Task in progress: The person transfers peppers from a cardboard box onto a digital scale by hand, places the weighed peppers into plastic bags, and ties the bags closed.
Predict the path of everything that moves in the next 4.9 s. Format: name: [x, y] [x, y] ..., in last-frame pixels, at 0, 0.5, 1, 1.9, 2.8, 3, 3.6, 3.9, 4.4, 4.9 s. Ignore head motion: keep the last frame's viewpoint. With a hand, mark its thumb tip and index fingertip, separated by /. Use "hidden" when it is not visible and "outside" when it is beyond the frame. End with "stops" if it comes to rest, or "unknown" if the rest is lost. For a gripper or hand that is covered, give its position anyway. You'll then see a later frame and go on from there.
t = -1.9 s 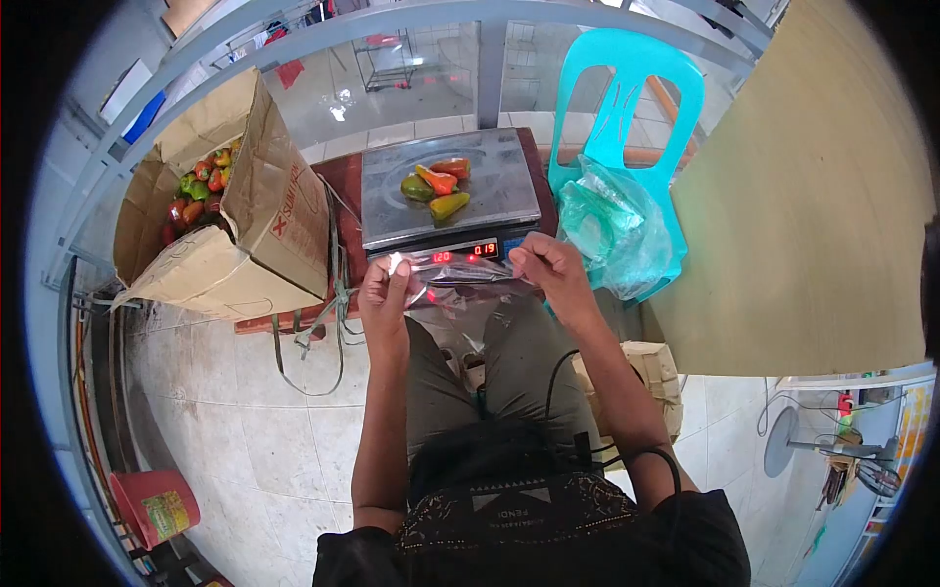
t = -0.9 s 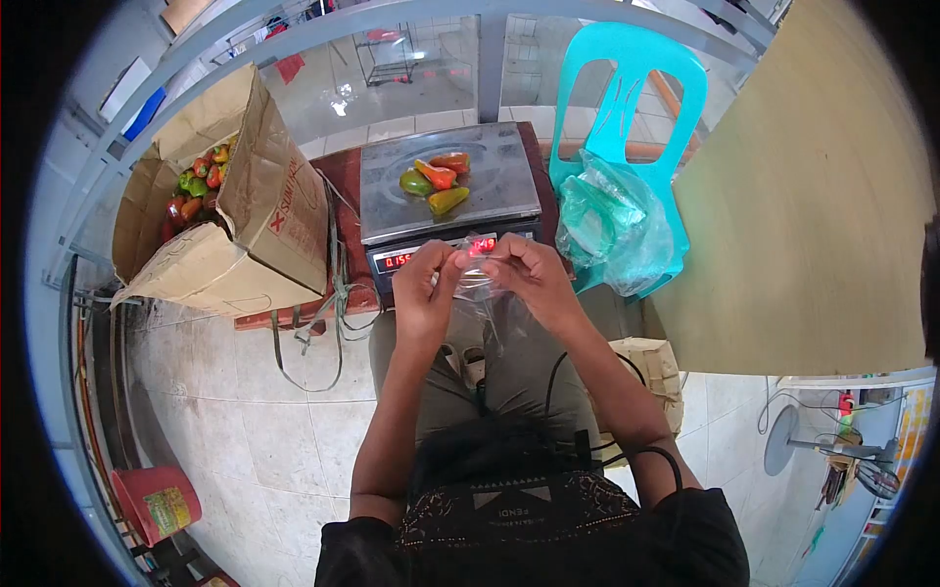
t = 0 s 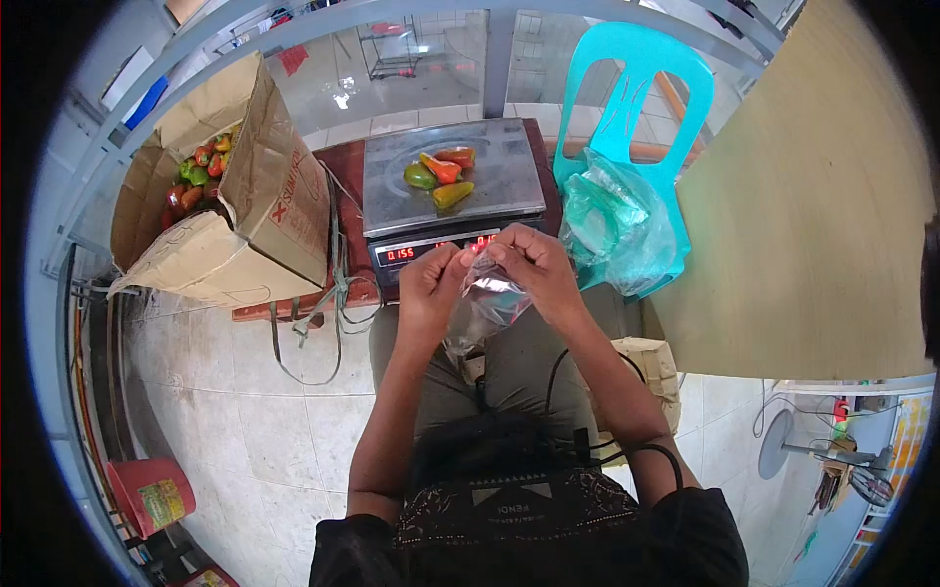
clear plastic bag: [485, 301] [485, 296] [479, 308] [472, 312] [463, 310] [477, 289] [466, 311] [456, 317] [495, 294] [515, 311]
left hand: [471, 260]/[467, 269] [475, 258]/[471, 268] [481, 259]/[468, 270] [448, 268]/[452, 279] [454, 264]/[453, 273] [474, 307]/[459, 298] [432, 300]/[434, 299] [425, 307]/[427, 302] [435, 255]/[437, 234] [435, 165]/[436, 158]
right hand: [495, 248]/[495, 257] [494, 242]/[494, 255] [500, 245]/[511, 230] [485, 275]/[490, 271] [485, 295]/[492, 285] [498, 274]/[506, 266] [489, 288]/[486, 289] [491, 305]/[480, 311] [523, 283]/[521, 279] [541, 299]/[539, 293]

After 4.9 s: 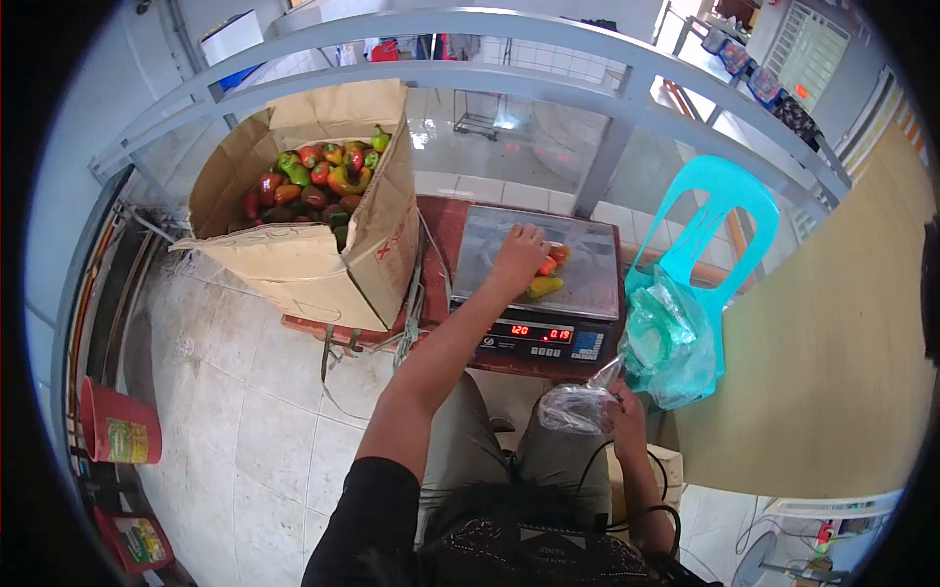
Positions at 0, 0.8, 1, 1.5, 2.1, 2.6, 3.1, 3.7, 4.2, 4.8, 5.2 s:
clear plastic bag: [579, 405] [575, 400] [578, 401] [577, 402] [522, 374] [524, 389] [518, 403] [531, 402] [546, 412] [565, 423] [556, 427]
long yellow-green pepper: [545, 286] [545, 286] [545, 286] [545, 285] [312, 115] [290, 200] stops
red-orange pepper: hidden hidden hidden hidden hidden hidden hidden [362, 189] [393, 132] [571, 292] [569, 299]
left hand: [539, 256]/[541, 249] [510, 267]/[517, 244] [512, 272]/[521, 245] [541, 288]/[538, 268] [306, 132]/[284, 113] [286, 256]/[282, 259] [340, 228]/[356, 203] [377, 207]/[374, 180] [396, 146]/[404, 127] [570, 300]/[571, 275] [563, 311]/[567, 281]
right hand: [604, 400]/[603, 394] [599, 396]/[599, 390] [603, 397]/[603, 392] [601, 397]/[602, 391] [543, 385]/[541, 369] [543, 395]/[539, 379] [535, 411]/[535, 396] [547, 410]/[551, 396] [563, 419]/[567, 404] [581, 430]/[583, 418] [569, 435]/[574, 421]

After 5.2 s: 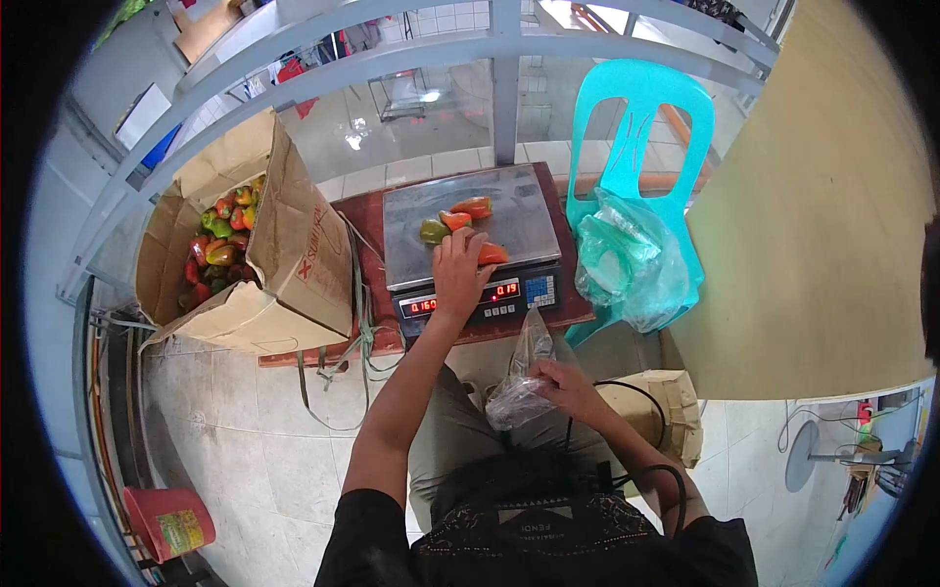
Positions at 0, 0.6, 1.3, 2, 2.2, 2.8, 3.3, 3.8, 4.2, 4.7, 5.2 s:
clear plastic bag: [520, 387] [510, 388] [508, 390] [480, 365] [463, 370] [463, 393] [490, 379] [489, 371] [492, 337] [532, 289] [516, 286]
brownish-red pepper: [474, 208] [474, 208] [474, 208] [474, 208] [474, 208] [474, 208] [474, 208] [470, 204] [536, 299] [533, 316] [530, 332]
red-orange pepper: [492, 254] [490, 252] [483, 254] [483, 254] [483, 254] [479, 253] [486, 177] [484, 196] [519, 276] [516, 294] [514, 310]
left hand: [492, 268]/[484, 236] [486, 261]/[483, 238] [475, 261]/[466, 228] [448, 364]/[445, 351] [431, 366]/[431, 357] [441, 381]/[437, 371] [459, 354]/[463, 349] [458, 351]/[463, 345] [460, 313]/[460, 311] [527, 342]/[529, 323] [514, 360]/[509, 359]
right hand: [535, 392]/[537, 376] [529, 393]/[529, 378] [527, 395]/[524, 380] [504, 362]/[507, 353] [486, 361]/[485, 349] [476, 244]/[486, 240] [488, 201]/[477, 187] [476, 219]/[473, 193] [543, 307]/[528, 273] [539, 348]/[528, 330] [552, 323]/[524, 307]

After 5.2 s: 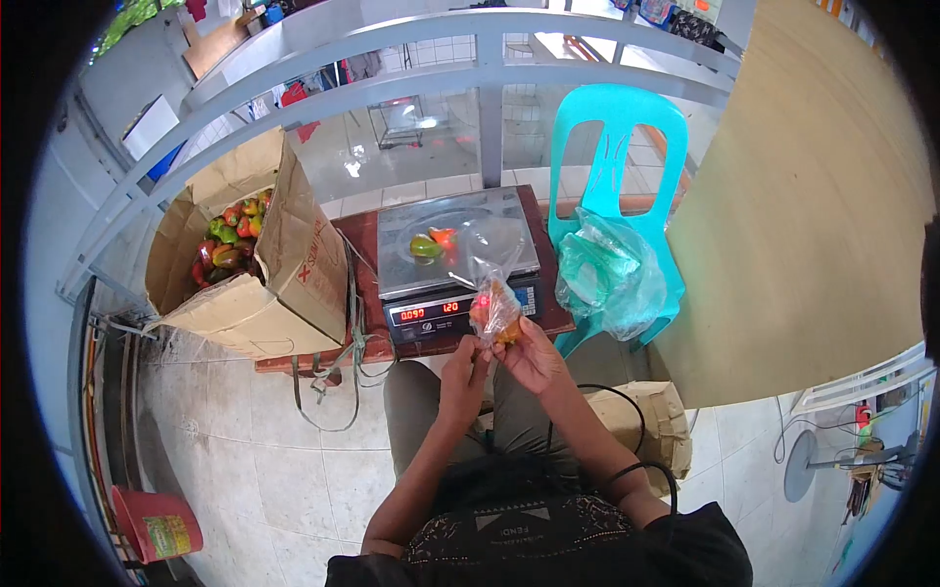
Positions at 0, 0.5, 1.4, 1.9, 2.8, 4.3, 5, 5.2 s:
clear plastic bag: [491, 286] [482, 281] [486, 330] [490, 314] [488, 329] [446, 371] [449, 359] [457, 365]
bright orange-red pointed pepper: [444, 238] [444, 238] [444, 238] [444, 238] [444, 238] [444, 238] [457, 255] [470, 343]
brownish-red pepper: [505, 329] [510, 324] [505, 344] [503, 327] hidden [448, 378] [440, 364] [451, 362]
red-orange pepper: [489, 308] [523, 321] [494, 323] [486, 306] [504, 323] hidden hidden hidden
left hand: [489, 353]/[485, 353] [491, 343]/[488, 332] [475, 321]/[476, 324] [488, 367]/[484, 346] [476, 358]/[473, 360] [421, 353]/[429, 362] [418, 348]/[426, 356] [432, 344]/[439, 353]
right hand: [523, 319]/[499, 307] [499, 333]/[513, 303] [532, 332]/[511, 314] [524, 328]/[502, 305] [487, 355]/[502, 327] [449, 361]/[441, 348] [462, 260]/[461, 246] [477, 346]/[471, 326]

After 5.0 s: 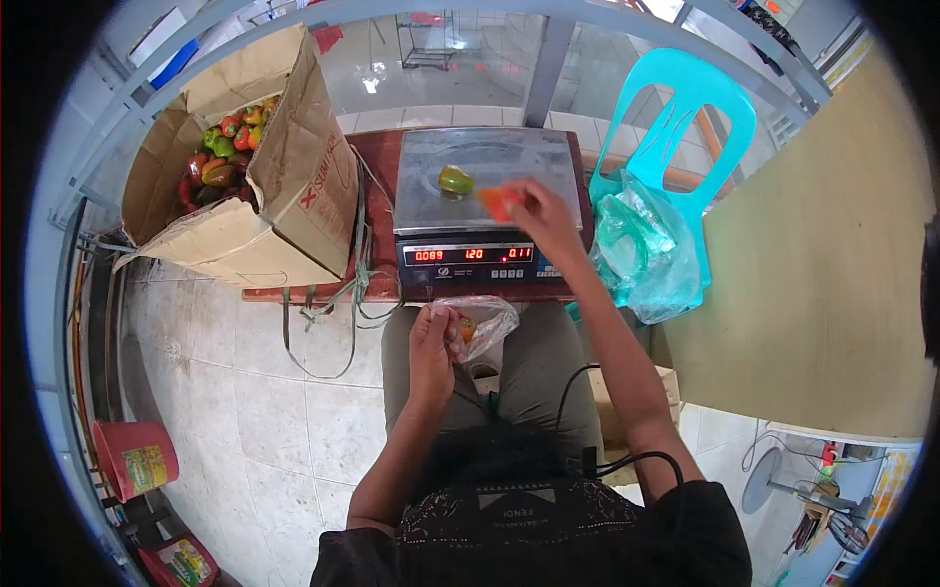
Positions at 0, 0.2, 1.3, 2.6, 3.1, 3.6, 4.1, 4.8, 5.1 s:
clear plastic bag: [476, 326] [485, 335] [481, 298] [453, 288] [457, 262] [429, 262] [383, 264] [456, 303] [461, 277]
round green pepper: [455, 181] [455, 181] [455, 181] [450, 183] [507, 172] [436, 255] [437, 281] [439, 326] [445, 324]
bright orange-red pointed pepper: [501, 201] [508, 313] hidden [432, 296] hidden hidden hidden [457, 316] [457, 307]
red-orange pepper: hidden hidden hidden hidden hidden hidden hidden [480, 335] [480, 306]
left hand: [441, 308]/[449, 318] [459, 305]/[466, 317] [515, 286]/[518, 310] [400, 252]/[416, 273] [403, 215]/[417, 231] [417, 201]/[425, 222] [360, 219]/[368, 232] [408, 248]/[405, 255] [399, 286]/[397, 186]
right hand: [508, 210]/[508, 191] [518, 321]/[512, 294] [494, 316]/[510, 286] [451, 186]/[437, 162] [496, 190]/[518, 144] [434, 276]/[433, 240] [374, 266]/[392, 254] [468, 267]/[459, 231] [486, 239]/[494, 224]

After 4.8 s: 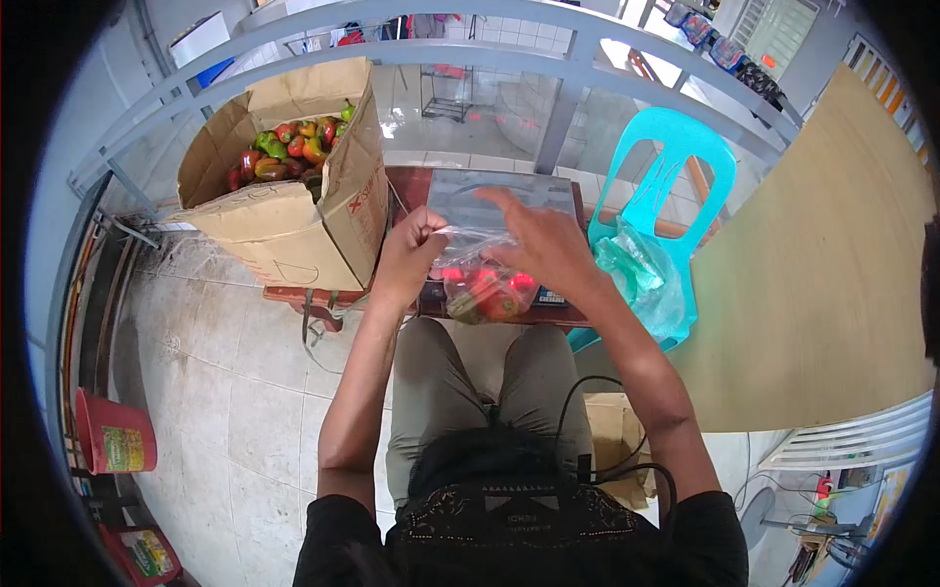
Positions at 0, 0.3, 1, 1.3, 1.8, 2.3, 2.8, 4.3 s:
clear plastic bag: [485, 279] [489, 262] [523, 237] [552, 262] [512, 275] [525, 288] [517, 289] [526, 281]
round green pepper: [464, 307] [471, 306] [487, 322] [493, 328] [502, 337] [515, 338] [513, 343] [510, 323]
red-orange pepper: [501, 305] [501, 286] [534, 297] [538, 333] [526, 335] [537, 335] [536, 339] hidden
left hand: [452, 235]/[449, 240] [461, 234]/[461, 178] [532, 239]/[542, 263] [564, 254]/[564, 278] [493, 91]/[525, 119] [513, 251]/[552, 218] [516, 117]/[516, 112] [504, 271]/[511, 287]
right hand: [497, 250]/[492, 223] [510, 234]/[516, 225] [580, 281]/[562, 216] [520, 323]/[507, 297] [514, 308]/[497, 309] [525, 314]/[515, 318] [527, 314]/[516, 312] [583, 216]/[572, 198]

